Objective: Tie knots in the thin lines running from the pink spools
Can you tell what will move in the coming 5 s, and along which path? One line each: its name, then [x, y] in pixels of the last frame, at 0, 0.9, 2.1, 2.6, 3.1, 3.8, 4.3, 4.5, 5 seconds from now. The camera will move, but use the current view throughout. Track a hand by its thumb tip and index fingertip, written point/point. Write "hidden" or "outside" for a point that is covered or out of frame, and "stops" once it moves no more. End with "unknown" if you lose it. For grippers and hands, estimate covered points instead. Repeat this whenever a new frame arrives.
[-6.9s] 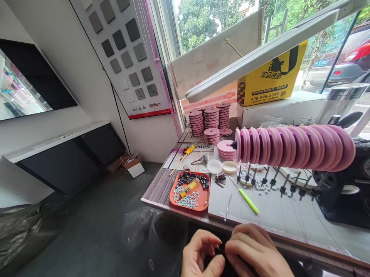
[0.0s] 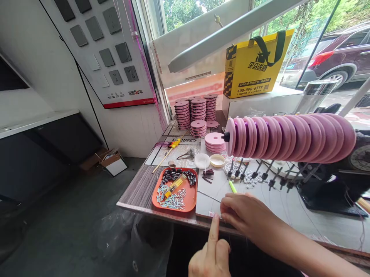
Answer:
thin fishing line: [220, 213] [241, 213] hidden [276, 214] [257, 225] [252, 227] [256, 233] [257, 232] [260, 233]
right hand: [225, 212]/[228, 221] [285, 217]/[282, 227] unknown

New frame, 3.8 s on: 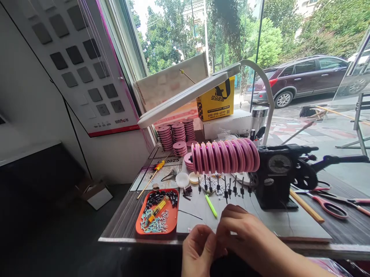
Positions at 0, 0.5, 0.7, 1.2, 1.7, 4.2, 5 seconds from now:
thin fishing line: [217, 237] [216, 240] [218, 239] [220, 240] [219, 237] [228, 243] [236, 244]
left hand: [216, 233]/[214, 235] [214, 240]/[212, 225] [215, 244]/[218, 231] [220, 246]/[226, 260] [219, 251]/[222, 260] [231, 247]/[230, 255] [234, 248]/[237, 260]
right hand: [215, 235]/[222, 253] [214, 243]/[216, 251] [215, 236]/[220, 249] [220, 238]/[220, 246] [233, 243]/[227, 241] unknown

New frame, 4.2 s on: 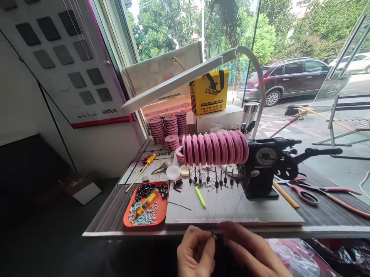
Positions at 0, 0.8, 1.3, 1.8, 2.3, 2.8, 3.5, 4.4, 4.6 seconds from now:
thin fishing line: [213, 232] [221, 232] [224, 232] [210, 224] [217, 232] [223, 230] [214, 222] [236, 242] [236, 240]
left hand: [216, 236]/[215, 243] [219, 236]/[221, 247] [217, 239]/[221, 249] [210, 224]/[214, 236] [205, 237]/[215, 240] [211, 235]/[215, 243] [207, 233]/[221, 238] [233, 248]/[233, 245] [230, 246]/[229, 241]

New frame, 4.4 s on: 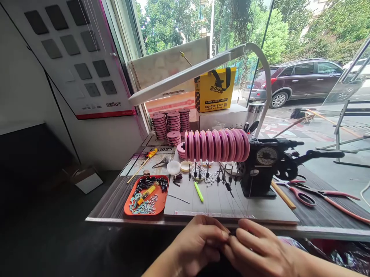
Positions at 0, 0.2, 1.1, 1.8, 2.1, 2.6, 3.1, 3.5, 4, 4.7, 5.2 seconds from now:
thin fishing line: [230, 233] [230, 232] [219, 218] [230, 230] [223, 221] [223, 214] [223, 210] [229, 230] [218, 212] [215, 211] [225, 228]
left hand: [226, 238]/[227, 236] [224, 236]/[223, 232] [221, 219]/[222, 225] [225, 233]/[228, 239] [232, 227]/[228, 238] [217, 219]/[224, 229] [217, 221]/[230, 230] [223, 233]/[221, 233] [215, 228]/[231, 230] [210, 224]/[222, 222] [223, 232]/[222, 232]
right hand: [234, 249]/[224, 252] [235, 248]/[228, 256] [223, 205]/[224, 216] [227, 256]/[238, 264] [231, 230]/[238, 248] [228, 204]/[234, 216] [225, 202]/[225, 205] [236, 247]/[224, 247] [217, 203]/[219, 209] [212, 202]/[216, 215] [234, 257]/[221, 255]

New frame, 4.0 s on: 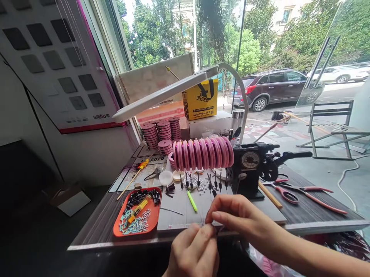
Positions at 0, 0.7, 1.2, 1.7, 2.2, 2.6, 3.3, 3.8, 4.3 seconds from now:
thin fishing line: [212, 224] [208, 224] [220, 240] [215, 235] [208, 236] [213, 241] [207, 229] [216, 242] [203, 229]
left hand: [211, 242]/[226, 242] [205, 238]/[216, 235] [218, 245]/[217, 246] [209, 238]/[217, 246] [210, 237]/[216, 247] [214, 247]/[212, 250] [207, 243]/[217, 245] [213, 251]/[212, 247] [199, 238]/[208, 234]
right hand: [209, 215]/[213, 221] [204, 214]/[210, 228] [229, 272]/[218, 271] [212, 228]/[208, 231] [207, 237]/[215, 255] [214, 251]/[212, 259] [197, 218]/[206, 224] [222, 260]/[216, 263] [198, 220]/[206, 227]

